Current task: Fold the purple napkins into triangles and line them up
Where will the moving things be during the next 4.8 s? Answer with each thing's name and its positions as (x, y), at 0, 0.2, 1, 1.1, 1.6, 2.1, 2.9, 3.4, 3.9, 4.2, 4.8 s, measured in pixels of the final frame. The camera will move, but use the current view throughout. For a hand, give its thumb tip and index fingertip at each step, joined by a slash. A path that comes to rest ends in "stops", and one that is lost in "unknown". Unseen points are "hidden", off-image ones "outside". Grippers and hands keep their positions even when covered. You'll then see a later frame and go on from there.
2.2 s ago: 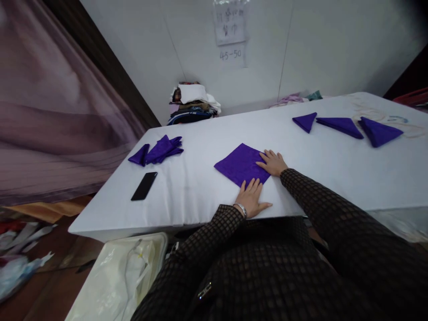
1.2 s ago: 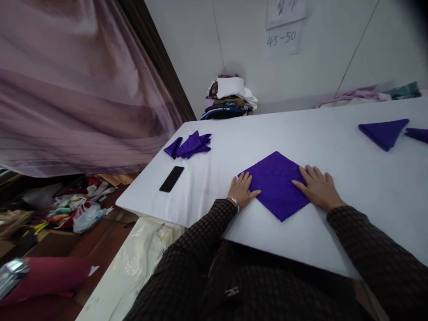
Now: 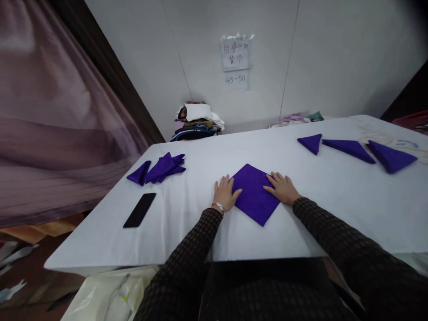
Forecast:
left hand: (239, 189)/(231, 180) (249, 194)/(242, 182) unknown
right hand: (264, 187)/(267, 176) (264, 187)/(267, 176) (238, 187)/(238, 176) (241, 185)/(240, 175) (249, 185)/(253, 173) (263, 187)/(265, 175) (266, 186)/(266, 176) (264, 187)/(266, 175) (267, 191)/(267, 176) (267, 204)/(264, 185) (283, 189)/(282, 176)

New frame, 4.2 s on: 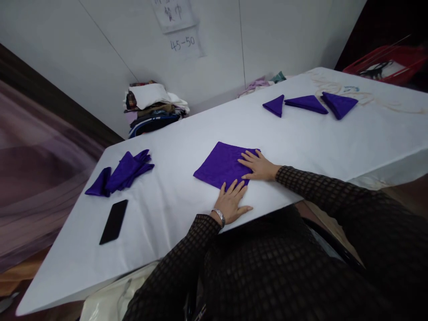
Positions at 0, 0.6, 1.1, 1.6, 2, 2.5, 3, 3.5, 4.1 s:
right hand: (242, 177)/(237, 159) (254, 158)/(252, 146) (258, 153)/(256, 143) (251, 157)/(250, 146) (236, 197)/(227, 180) (237, 204)/(229, 189) stops

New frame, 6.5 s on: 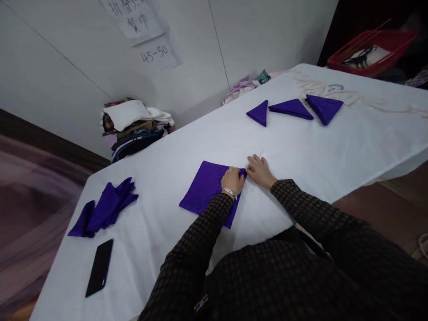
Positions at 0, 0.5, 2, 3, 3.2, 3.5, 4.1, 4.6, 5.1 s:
purple square-folded napkin: (213, 189) (213, 188) (219, 193) stops
left hand: (242, 175)/(241, 174) (245, 177)/(243, 174) (211, 195)/(201, 187) (199, 203)/(201, 191) (195, 214)/(204, 199) (196, 208)/(203, 197) stops
right hand: (247, 170)/(247, 172) (247, 169)/(247, 172) (233, 186)/(229, 177) (244, 197)/(239, 183) (246, 211)/(234, 202) (243, 210)/(230, 207) (243, 211)/(227, 205) (244, 213)/(230, 207) (248, 172)/(247, 166)

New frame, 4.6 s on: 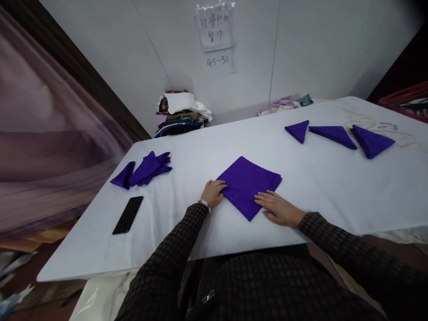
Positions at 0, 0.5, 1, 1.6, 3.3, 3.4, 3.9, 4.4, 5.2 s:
purple square-folded napkin: (246, 185) (247, 186) (244, 184) (244, 184) (241, 181) (243, 182) (255, 186) stops
left hand: (221, 193)/(229, 187) (218, 192)/(227, 186) (213, 176)/(217, 167) (224, 202)/(223, 188) (210, 189)/(214, 188) (211, 186)/(215, 183) (214, 185)/(216, 182) (225, 175)/(221, 181) (222, 190)/(222, 194)
right hand: (265, 213)/(252, 203) (276, 177)/(275, 173) (279, 190)/(275, 183) (278, 197)/(272, 188) (263, 170)/(265, 170) (269, 176)/(271, 175) (282, 190)/(287, 191) (286, 189)/(292, 194) (283, 190)/(283, 190)

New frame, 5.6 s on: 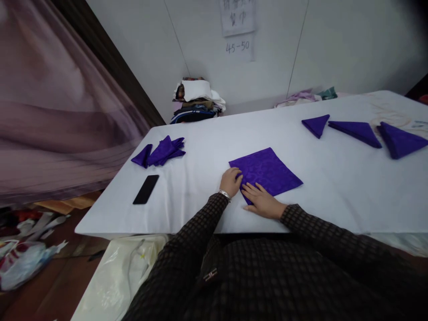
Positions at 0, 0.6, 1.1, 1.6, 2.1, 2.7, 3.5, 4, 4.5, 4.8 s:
left hand: (241, 175)/(242, 172) (243, 174)/(241, 162) (246, 172)/(239, 163) (246, 172)/(238, 163) (253, 154)/(247, 156) (245, 166)/(236, 158) (243, 167)/(233, 160) stops
right hand: (243, 207)/(239, 191) (235, 173)/(235, 162) (243, 164)/(244, 156) (261, 154)/(265, 148) (262, 154)/(264, 148) (262, 154)/(264, 148) (238, 157)/(242, 152) (271, 146)/(273, 144) (233, 159)/(236, 153) (250, 154)/(252, 147)

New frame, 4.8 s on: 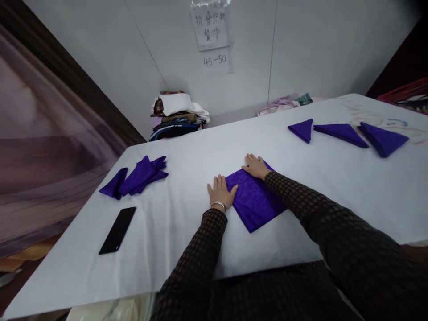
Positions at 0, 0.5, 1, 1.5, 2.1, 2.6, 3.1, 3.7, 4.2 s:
left hand: (236, 184)/(224, 176) (236, 184)/(225, 176) (234, 183)/(224, 176) (221, 178)/(217, 173) (243, 181)/(233, 174) (245, 183)/(233, 173) (237, 178)/(231, 171) (232, 205)/(235, 197) (234, 204)/(239, 202)
right hand: (243, 167)/(243, 159) (263, 155)/(262, 150) (235, 182)/(232, 172) (235, 183)/(232, 172) (235, 183)/(232, 172) (255, 166)/(254, 158) (269, 195)/(263, 181) (251, 232)/(244, 218) (254, 227)/(247, 224)

